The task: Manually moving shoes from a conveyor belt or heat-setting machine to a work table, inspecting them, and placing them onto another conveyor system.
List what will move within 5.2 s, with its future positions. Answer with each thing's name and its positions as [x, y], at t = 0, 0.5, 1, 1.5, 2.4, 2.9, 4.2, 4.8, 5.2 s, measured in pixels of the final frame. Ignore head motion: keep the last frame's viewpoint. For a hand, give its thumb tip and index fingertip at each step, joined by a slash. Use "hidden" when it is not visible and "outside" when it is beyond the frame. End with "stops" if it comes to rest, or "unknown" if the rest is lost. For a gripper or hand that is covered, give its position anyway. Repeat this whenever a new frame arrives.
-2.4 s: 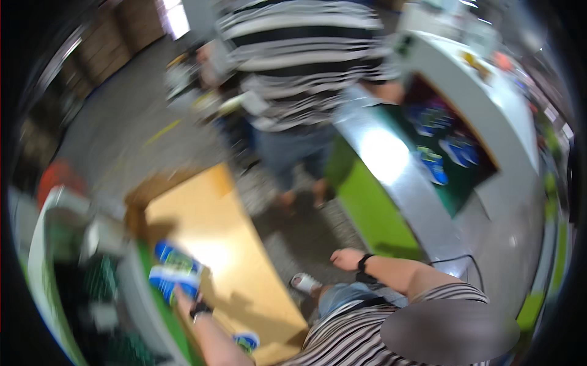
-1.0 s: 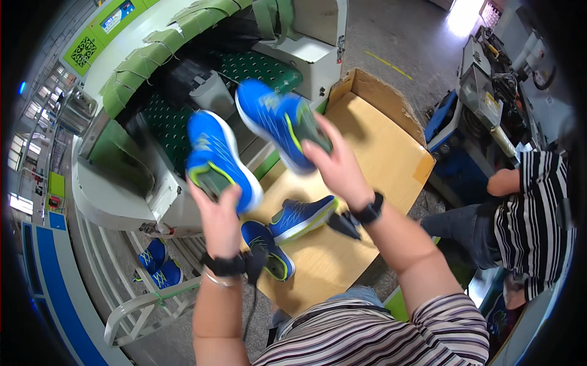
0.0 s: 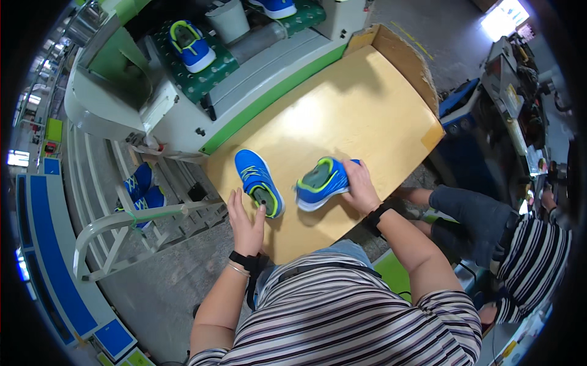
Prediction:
blue sneaker with green collar: [258, 183] [258, 183] [217, 192] [247, 195] [163, 29] stops
blue sneaker with green collar: [326, 183] [332, 189] [254, 181] [265, 176] outside stops
blue sneaker with green collar: hidden [312, 116] [312, 116] [312, 116] [312, 116] [329, 160] [322, 204] stops
left hand: [264, 209]/[239, 191] [331, 209]/[322, 178] [228, 213]/[195, 198] [257, 209]/[225, 193] [218, 92]/[183, 82] [274, 224]/[248, 195] [256, 217]/[241, 174] [257, 206]/[247, 166] [264, 224]/[248, 180]
right hand: [342, 186]/[344, 158] [358, 196]/[362, 175] [259, 214]/[264, 173] [275, 192]/[284, 160] [296, 21]/[318, 0] [337, 191]/[332, 150] [332, 240]/[350, 231] [315, 295]/[316, 296] [323, 286]/[329, 284]

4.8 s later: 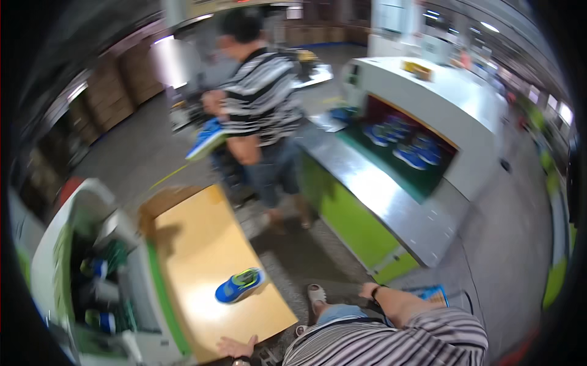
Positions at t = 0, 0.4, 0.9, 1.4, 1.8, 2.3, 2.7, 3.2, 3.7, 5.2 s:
blue sneaker with green collar: [239, 285] [239, 285] [239, 285] [237, 285] [235, 267] [233, 270] [233, 271] [233, 272] [255, 291] [254, 288]
blue sneaker with green collar: [207, 139] [207, 139] [207, 139] [207, 139] [212, 299] [221, 305] [219, 304] [216, 302] stops
left hand: [257, 338]/[221, 336] [266, 334]/[228, 337] [259, 332]/[225, 334] [214, 316]/[184, 315] [214, 311]/[183, 310] [240, 307]/[217, 315] [239, 305]/[214, 314] [232, 308]/[212, 317] [225, 305]/[207, 311] [270, 292]/[243, 283]
right hand: [362, 296]/[365, 295] [351, 290]/[352, 284] [318, 275]/[315, 267] [259, 285]/[250, 269] [257, 272]/[252, 254] [258, 279]/[248, 258] [257, 280]/[246, 261] [252, 283]/[241, 263] [277, 302]/[265, 284] [278, 298]/[268, 278]

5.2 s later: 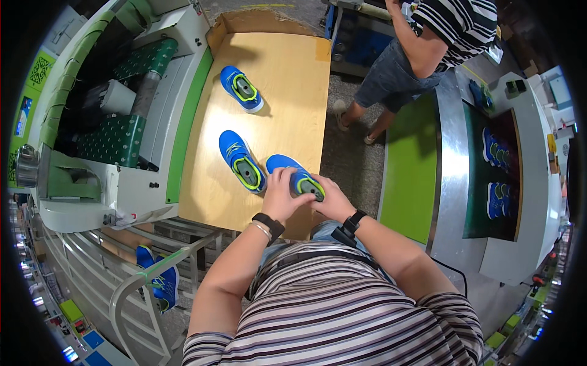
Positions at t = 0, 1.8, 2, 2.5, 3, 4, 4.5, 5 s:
blue sneaker with green collar: [295, 178] [295, 206] [290, 212] [293, 214] [292, 216] [290, 171] [286, 196] [274, 202]
blue sneaker with green collar: [242, 161] [242, 161] [242, 161] [242, 161] [242, 161] [240, 157] [234, 168] [206, 183]
left hand: [308, 193]/[288, 164] [281, 187]/[276, 186] [276, 195]/[275, 194] [281, 195]/[278, 194] [277, 200]/[276, 194] [267, 172]/[253, 157] [242, 183]/[216, 169] [219, 191]/[191, 185]
right hand: [308, 202]/[314, 174] [288, 205]/[306, 199] [286, 188]/[290, 183] [282, 182]/[285, 184] [278, 183]/[282, 186] [294, 171]/[292, 167] [285, 204]/[283, 199] [260, 125]/[261, 111]

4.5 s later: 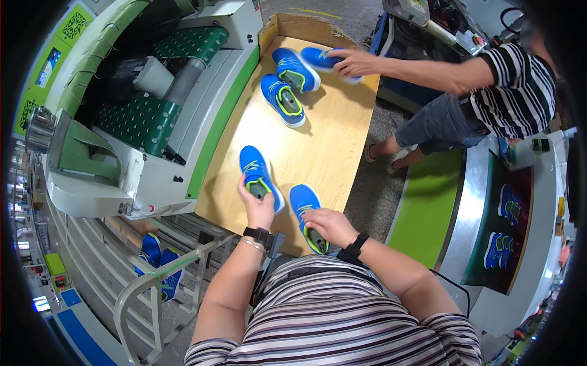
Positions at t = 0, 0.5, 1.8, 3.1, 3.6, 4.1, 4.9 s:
blue sneaker with green collar: [309, 218] [293, 218] stops
blue sneaker with green collar: [260, 178] [229, 186] [223, 186] [230, 189] [223, 185] [161, 132] [151, 120]
blue sneaker with green collar: [283, 100] [283, 100] [246, 167] [125, 99] stops
blue sneaker with green collar: [296, 70] [296, 70] [279, 120] [161, 36] stops
blue sneaker with green collar: [327, 62] [327, 62] [327, 62] [320, 80] [299, 145] [299, 155] [231, 34]
left hand: [267, 194]/[244, 175] [241, 198]/[214, 185] [266, 191]/[234, 180] [240, 201]/[212, 196] [228, 198]/[208, 188] [166, 134]/[135, 139] [162, 120]/[127, 132]
right hand: [308, 225]/[306, 220] [298, 142]/[302, 127] [299, 141]/[298, 113] [333, 97]/[338, 83] [320, 169]/[321, 145] [319, 185]/[323, 155] [251, 68]/[263, 42]

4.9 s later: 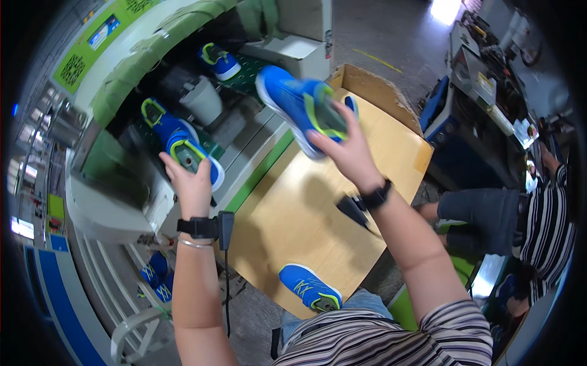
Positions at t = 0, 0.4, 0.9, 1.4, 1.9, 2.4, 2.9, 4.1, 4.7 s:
blue sneaker with green collar: [191, 154] [179, 155] [179, 155] [179, 155] [179, 155] [179, 155] [179, 155] hidden hidden
blue sneaker with green collar: [301, 108] [256, 78] hidden hidden hidden hidden hidden hidden hidden
blue sneaker with green collar: [351, 106] [351, 106] [372, 128] [313, 219] [307, 231] [307, 233] [310, 229] [191, 155] [167, 117]
blue sneaker with green collar: hidden hidden hidden [527, 153] [527, 153] [527, 153] [335, 195] hidden hidden
left hand: [202, 158]/[163, 155] [217, 214]/[179, 194] [274, 278]/[250, 256] [276, 274]/[250, 253] [275, 272]/[251, 252] [269, 270]/[249, 252] [341, 248]/[298, 235] [195, 171]/[168, 152] [292, 303]/[275, 279]
right hand: [310, 138]/[329, 106] [262, 102]/[281, 77] [375, 136]/[385, 125] [329, 238]/[336, 210] [323, 249]/[327, 220] [322, 245]/[329, 219] [344, 217]/[355, 196] [265, 137]/[274, 97] [359, 284]/[363, 258]

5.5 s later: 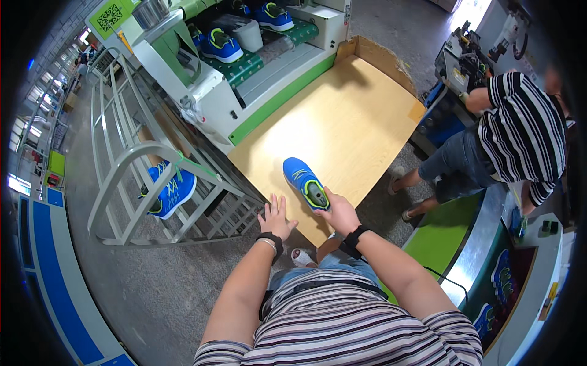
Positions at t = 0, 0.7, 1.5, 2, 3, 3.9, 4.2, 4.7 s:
blue sneaker with green collar: [306, 184] [289, 163] stops
blue sneaker with green collar: [489, 68] [489, 68] [310, 108] [310, 113] stops
black marker pen: [238, 98] [238, 98] [238, 98] [243, 96] [325, 180] [329, 161] [329, 165] [328, 167]
left hand: [296, 224]/[282, 197] [296, 217]/[276, 193] [300, 208]/[287, 194] [300, 206]/[289, 192] [313, 210]/[310, 199] [319, 202]/[316, 196] stops
right hand: [318, 211]/[326, 187] [316, 208]/[305, 182] [296, 119]/[322, 105] [243, 105]/[250, 100] [312, 196]/[313, 196] [314, 170]/[317, 170] [314, 172]/[317, 173] [313, 175]/[315, 175]

